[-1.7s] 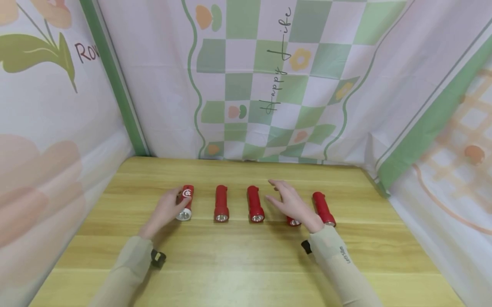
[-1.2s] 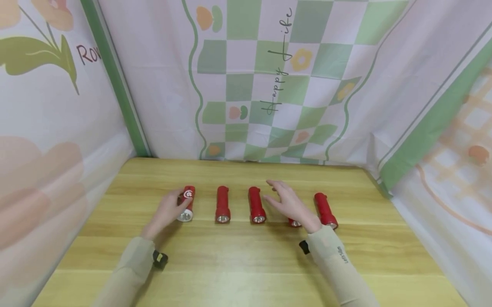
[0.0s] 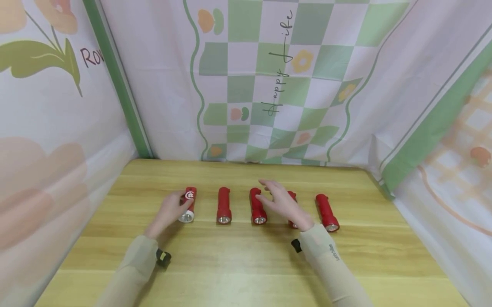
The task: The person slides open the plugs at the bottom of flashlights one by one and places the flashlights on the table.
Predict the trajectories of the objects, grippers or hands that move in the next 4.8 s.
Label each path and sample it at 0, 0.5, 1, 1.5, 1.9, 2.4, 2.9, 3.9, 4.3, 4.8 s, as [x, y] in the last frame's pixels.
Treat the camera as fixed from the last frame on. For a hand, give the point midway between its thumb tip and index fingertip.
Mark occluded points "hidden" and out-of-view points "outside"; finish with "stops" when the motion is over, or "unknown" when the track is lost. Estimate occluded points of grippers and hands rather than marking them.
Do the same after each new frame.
right hand: [268, 189] [264, 188] [259, 188] [254, 187] [249, 188] [245, 188] [238, 189] [230, 191] [226, 192] [222, 193]

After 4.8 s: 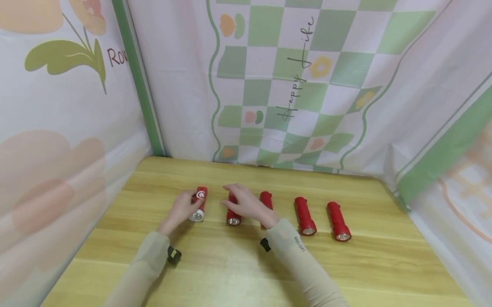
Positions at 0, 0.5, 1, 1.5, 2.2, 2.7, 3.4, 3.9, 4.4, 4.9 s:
right hand: [233, 194] [229, 195] [224, 196] [219, 199] [213, 203] [210, 203] [208, 203] [207, 205] [207, 205] [210, 201]

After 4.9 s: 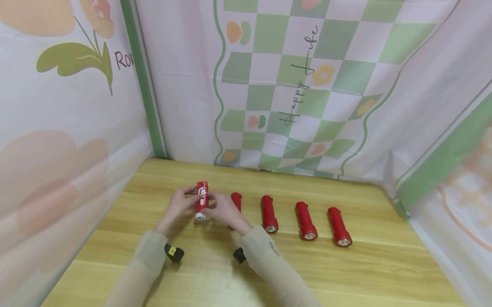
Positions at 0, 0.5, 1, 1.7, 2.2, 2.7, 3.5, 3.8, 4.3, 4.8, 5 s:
red flashlight with white rim and logo: [202, 200] [207, 197] [213, 198] [222, 201] [224, 204] [228, 204] [232, 208] [233, 209] [235, 212] stops
left hand: [209, 191] [213, 188] [219, 190] [227, 195] [230, 196] [229, 192] [231, 194] [232, 195] [234, 198] stops
right hand: [213, 203] [219, 199] [225, 198] [231, 200] [233, 202] [237, 202] [241, 206] [243, 208] [245, 211] stops

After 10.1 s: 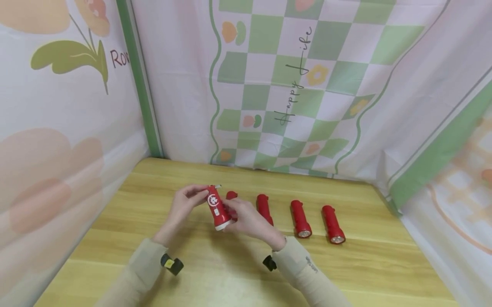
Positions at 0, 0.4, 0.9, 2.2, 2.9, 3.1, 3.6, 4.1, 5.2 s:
red flashlight with white rim and logo: [217, 208] [212, 206] [210, 207] [204, 205] [204, 205] [205, 206] [203, 205] [200, 205] [198, 204]
right hand: [231, 214] [225, 213] [220, 215] [213, 213] [212, 214] [212, 215] [211, 213] [207, 215] [206, 211]

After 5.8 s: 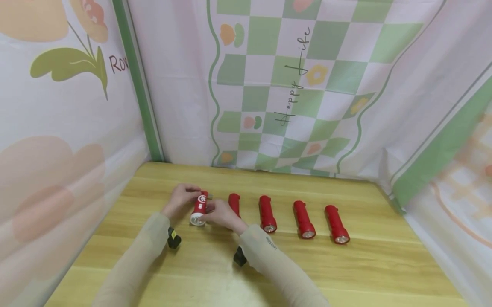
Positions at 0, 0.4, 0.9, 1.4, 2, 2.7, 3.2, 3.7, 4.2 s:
left hand: [211, 193] [211, 193] [209, 189] [216, 185] [231, 186] [242, 192] [244, 195] [244, 196] [244, 199]
right hand: [209, 214] [211, 214] [217, 208] [227, 200] [241, 200] [247, 206] [247, 212] [246, 214] [243, 213]

